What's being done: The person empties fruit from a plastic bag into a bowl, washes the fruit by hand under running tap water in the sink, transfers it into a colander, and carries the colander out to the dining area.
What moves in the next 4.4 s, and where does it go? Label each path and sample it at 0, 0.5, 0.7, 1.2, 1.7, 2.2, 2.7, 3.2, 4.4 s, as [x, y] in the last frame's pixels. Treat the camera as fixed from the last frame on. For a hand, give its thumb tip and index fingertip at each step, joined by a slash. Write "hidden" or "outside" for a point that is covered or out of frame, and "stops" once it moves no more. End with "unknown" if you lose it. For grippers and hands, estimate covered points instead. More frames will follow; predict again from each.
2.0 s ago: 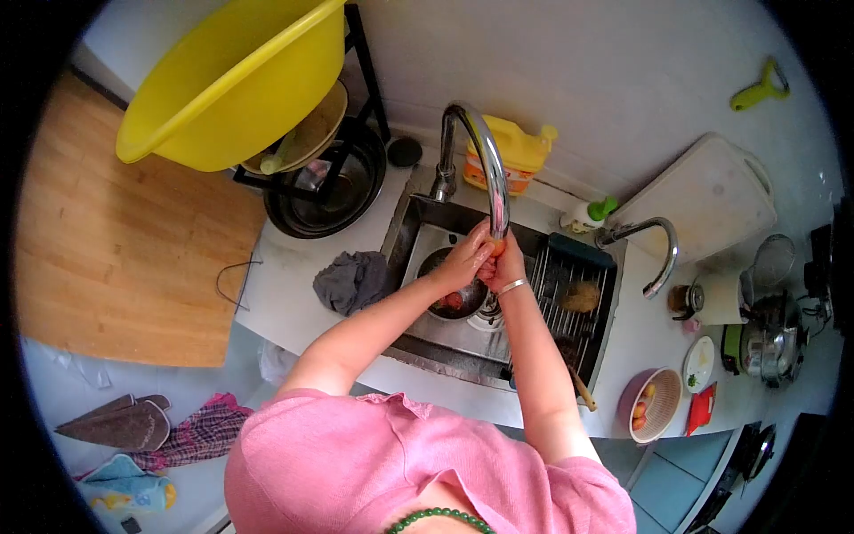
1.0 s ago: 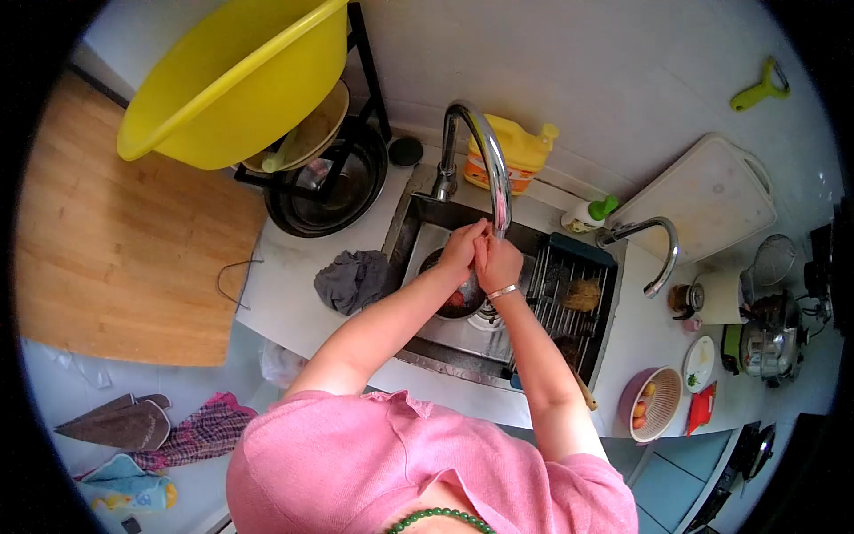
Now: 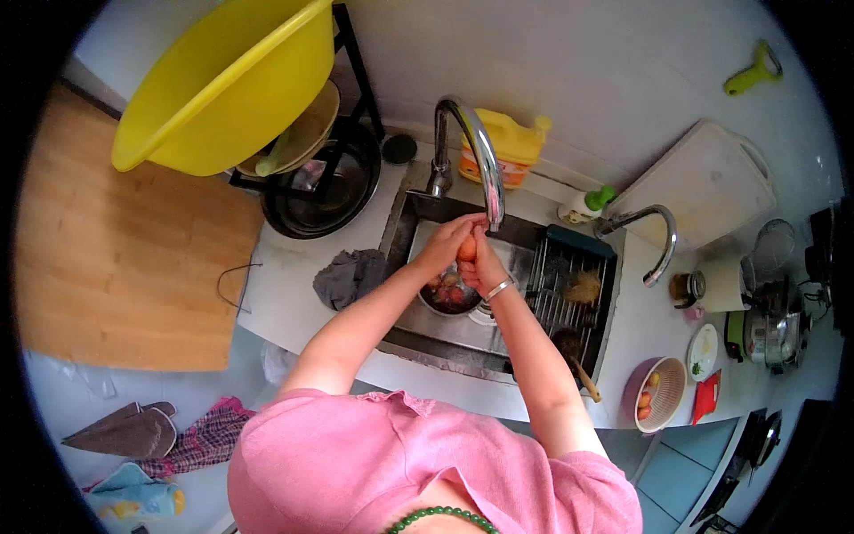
small orange-red fruit: [467, 248] [545, 292] [651, 360] hidden hidden hidden hidden hidden hidden
small yellow-orange fruit: hidden hidden hidden hidden [468, 237] hidden hidden hidden [485, 242]
left hand: [466, 218]/[477, 213] [435, 216]/[428, 202] [437, 228]/[437, 222] [457, 280]/[455, 274] [474, 247]/[467, 230] [470, 218]/[478, 219] [476, 217]/[484, 210] [479, 234]/[478, 231] [490, 243]/[490, 223]
right hand: [471, 235]/[459, 243] [541, 304]/[552, 285] [639, 355]/[656, 353] [655, 371]/[658, 360] [482, 246]/[479, 244] [467, 229]/[469, 226] [474, 226]/[475, 234] [476, 234]/[472, 244] [500, 226]/[473, 232]

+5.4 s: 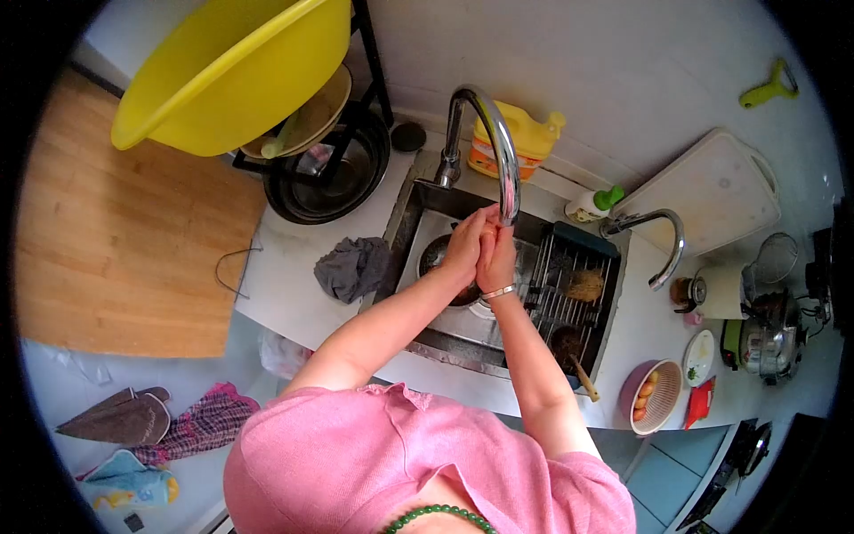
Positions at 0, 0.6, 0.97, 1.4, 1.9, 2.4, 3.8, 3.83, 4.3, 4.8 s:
small orange-red fruit: hidden hidden hidden hidden [476, 232] hidden hidden hidden [494, 235] [504, 239]
left hand: [486, 216]/[498, 210] [483, 230]/[491, 233] [451, 247]/[451, 246] [461, 292]/[462, 284] [486, 243]/[479, 224] [489, 222]/[490, 219] [490, 218]/[499, 223] [491, 218]/[500, 224] [504, 240]/[496, 220] [500, 232]/[508, 220]
right hand: [491, 228]/[494, 222] [487, 237]/[486, 236] [607, 314]/[617, 304] [648, 399]/[659, 393] [550, 267]/[542, 267] [493, 226]/[484, 229] [492, 231]/[497, 225] [490, 231]/[497, 225] [514, 218]/[489, 229] [517, 223]/[499, 228]

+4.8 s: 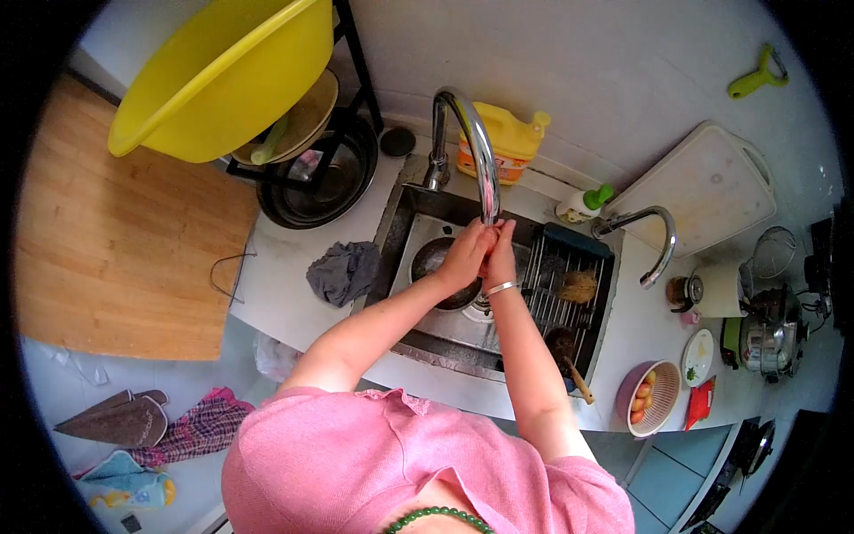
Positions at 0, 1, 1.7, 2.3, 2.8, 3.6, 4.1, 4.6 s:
small orange-red fruit: [490, 240] [478, 235] [655, 378] hidden hidden hidden hidden hidden
left hand: [485, 233]/[493, 221] [481, 236]/[478, 227] [446, 261]/[445, 257] [452, 281]/[452, 276] [476, 237]/[473, 226] [485, 237]/[485, 207] [469, 211]/[482, 213] [486, 246]/[486, 226]
right hand: [503, 223]/[485, 229] [491, 227]/[481, 231] [650, 375]/[662, 370] [638, 351]/[647, 343] [485, 220]/[459, 234] [494, 213]/[470, 227] [487, 221]/[472, 225] [501, 214]/[474, 233]

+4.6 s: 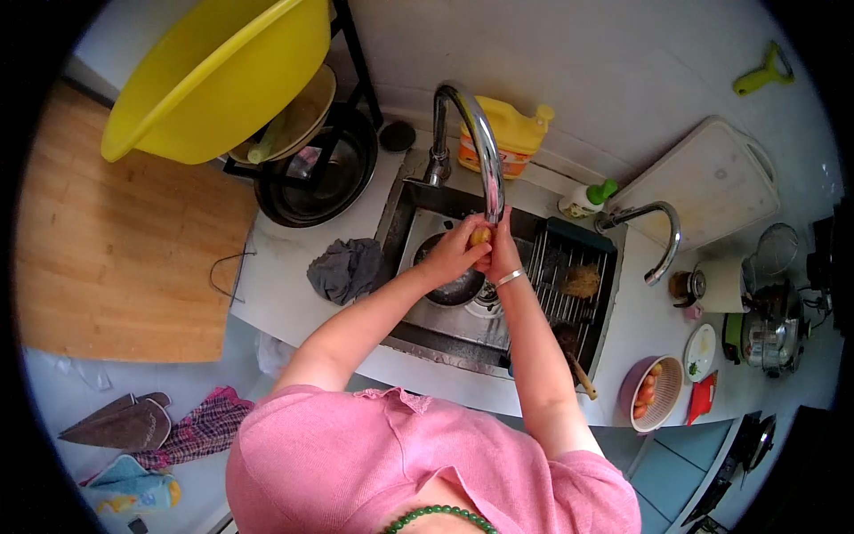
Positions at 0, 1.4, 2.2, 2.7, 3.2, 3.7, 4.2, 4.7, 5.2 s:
small red-yellow fruit: [480, 236] [488, 233] [572, 295] [611, 326] [657, 373] hidden hidden hidden hidden
small red fruit: hidden hidden hidden hidden [461, 253] [473, 245] [475, 240] [477, 235] [479, 230]
left hand: [489, 243]/[489, 223] [485, 230]/[488, 217] [477, 216]/[486, 210] [446, 273]/[449, 257] [470, 262]/[462, 250] [474, 257]/[475, 227] [469, 210]/[482, 213] [469, 211]/[483, 214] [484, 243]/[483, 219]
right hand: [504, 210]/[477, 229] [505, 214]/[478, 220] [478, 220]/[471, 232] [610, 325]/[616, 316] [658, 373]/[670, 367] [491, 226]/[476, 242] [472, 226]/[473, 219] [473, 225]/[475, 225] [508, 215]/[479, 229]

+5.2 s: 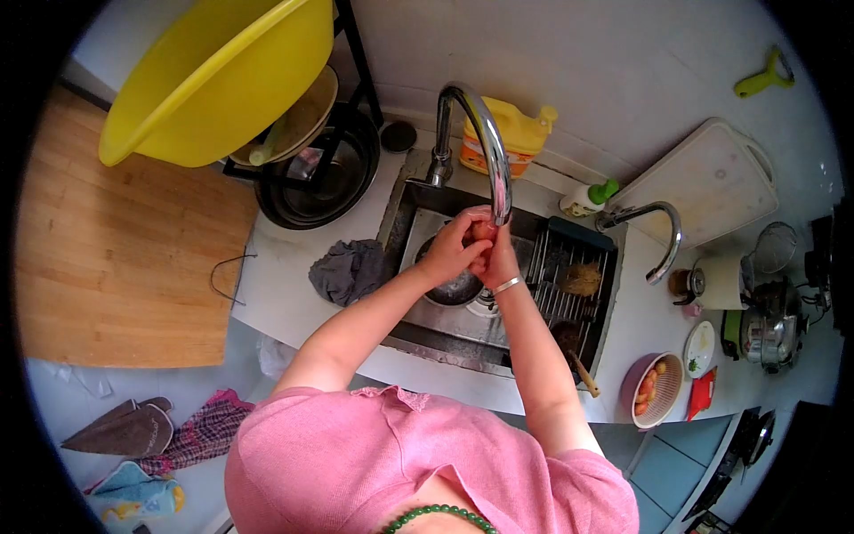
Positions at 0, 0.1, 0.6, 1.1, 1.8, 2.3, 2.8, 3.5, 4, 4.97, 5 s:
small stainless steel bowl: [450, 271] [450, 271] [450, 271] [450, 271] [450, 271] [450, 271] [450, 271] [450, 271] [450, 269] [467, 258] [471, 259]
small red fruit: [483, 231] [479, 232] [487, 236] [488, 237] [484, 237] hidden hidden [655, 386] hidden hidden hidden
left hand: [489, 244]/[488, 220] [489, 240]/[486, 220] [487, 228]/[487, 222] [479, 224]/[488, 226] [488, 248]/[483, 218] [480, 218]/[490, 215] [476, 226]/[480, 229] [422, 245]/[421, 240] [426, 283]/[425, 283] [437, 270]/[439, 271] [440, 271]/[442, 273]
right hand: [512, 216]/[483, 230] [500, 220]/[476, 237] [495, 229]/[485, 225] [502, 225]/[478, 229] [506, 219]/[479, 239] [481, 227]/[483, 225] [480, 229]/[464, 236] [654, 384]/[665, 379] [623, 350]/[633, 343] [501, 319]/[504, 302] [498, 319]/[501, 300]

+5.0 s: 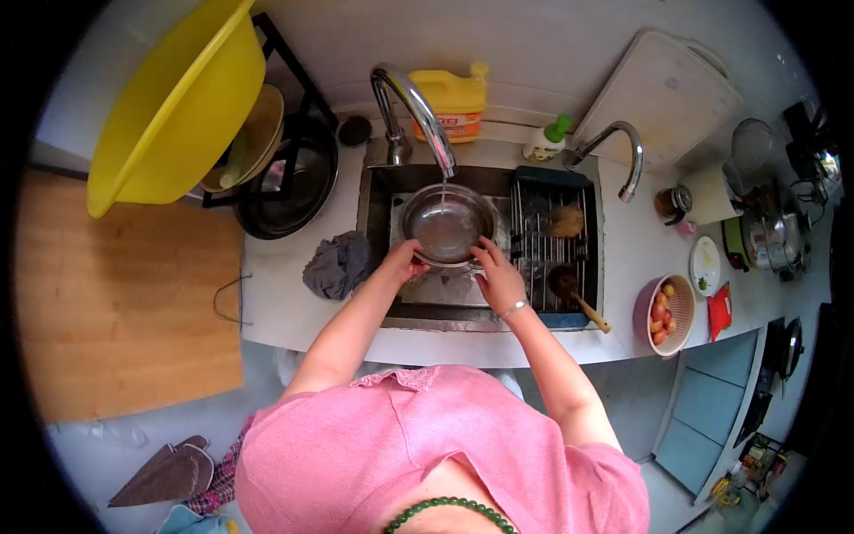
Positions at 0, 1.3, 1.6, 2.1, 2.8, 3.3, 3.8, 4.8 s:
pink plastic colander: [664, 315] [664, 315] [665, 314] [677, 328] [446, 223] [454, 241] [444, 241] [459, 227]
small stainless steel bowl: [447, 224] [634, 235] stops
left hand: [421, 243]/[424, 245] [428, 203]/[429, 198] [405, 212]/[407, 206] [372, 172]/[364, 151] [377, 196]/[370, 168] [378, 212]/[374, 196] [378, 205]/[377, 192] [406, 211]/[402, 207]
right hand: [484, 272]/[481, 253] [623, 267]/[627, 262] [662, 342]/[646, 348] [657, 361]/[657, 354] [474, 257]/[472, 251] [480, 267]/[479, 259] [478, 266]/[475, 259] [490, 258]/[490, 250]

